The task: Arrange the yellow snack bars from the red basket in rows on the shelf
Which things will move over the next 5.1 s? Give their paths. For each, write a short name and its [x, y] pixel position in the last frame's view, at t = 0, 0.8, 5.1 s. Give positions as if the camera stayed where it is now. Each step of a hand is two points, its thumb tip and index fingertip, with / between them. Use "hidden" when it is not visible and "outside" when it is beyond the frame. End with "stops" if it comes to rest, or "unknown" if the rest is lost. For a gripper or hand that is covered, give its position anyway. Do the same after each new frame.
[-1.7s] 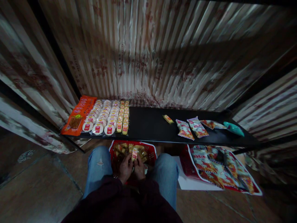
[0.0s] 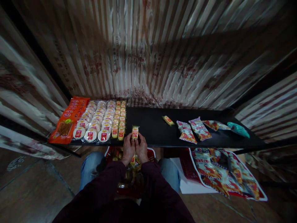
yellow snack bar with red label: [135, 133] [136, 122] [129, 105]
left hand: [132, 140]/[133, 134] [135, 128]/[134, 124] [136, 123]/[136, 122]
right hand: [137, 139]/[137, 133] [136, 129]/[138, 123] [134, 122]/[130, 121]

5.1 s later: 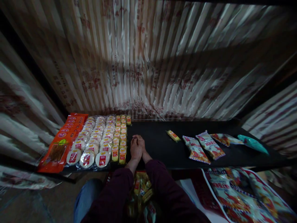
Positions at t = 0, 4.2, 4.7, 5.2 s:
left hand: [138, 141]/[138, 139] [122, 199]/[120, 196] [121, 198]/[119, 194] [123, 201]/[120, 198]

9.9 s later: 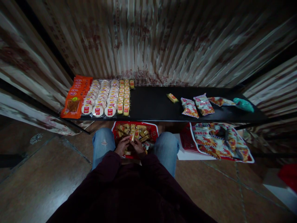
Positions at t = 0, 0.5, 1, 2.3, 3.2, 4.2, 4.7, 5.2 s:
yellow snack bar with red label: [132, 136] [132, 137] [133, 136] [131, 137] [132, 134] [135, 134] [136, 133] [137, 129]
left hand: [131, 140]/[130, 137] [131, 141]/[129, 139] [131, 141]/[129, 140] [132, 142]/[130, 140] [132, 139]/[130, 139] [133, 138]/[132, 137] [134, 138]/[133, 137] [136, 134]/[134, 134]

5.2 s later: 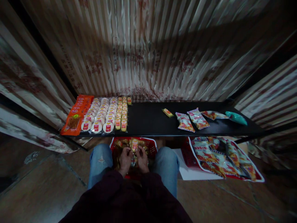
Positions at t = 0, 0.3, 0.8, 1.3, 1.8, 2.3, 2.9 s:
yellow snack bar with red label: [135, 145] [135, 143] [136, 138] [137, 132] [137, 126] [137, 122] [136, 115]
left hand: [133, 151]/[131, 150] [132, 150]/[132, 148] [133, 146]/[134, 140] [133, 140]/[135, 135] [134, 137]/[135, 130] [134, 132]/[136, 127] [136, 121]/[136, 118]
right hand: [137, 150]/[137, 147] [137, 148]/[137, 145] [138, 144]/[138, 140] [139, 138]/[139, 134] [138, 132]/[139, 129] [139, 128]/[139, 125] [137, 120]/[138, 117]

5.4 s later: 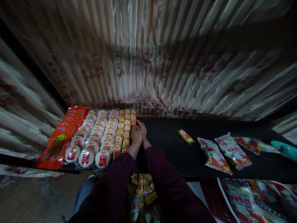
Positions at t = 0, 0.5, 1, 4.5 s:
right hand: [136, 127]/[135, 121] [136, 128]/[135, 121] [138, 130]/[136, 124] [136, 205]/[133, 195]

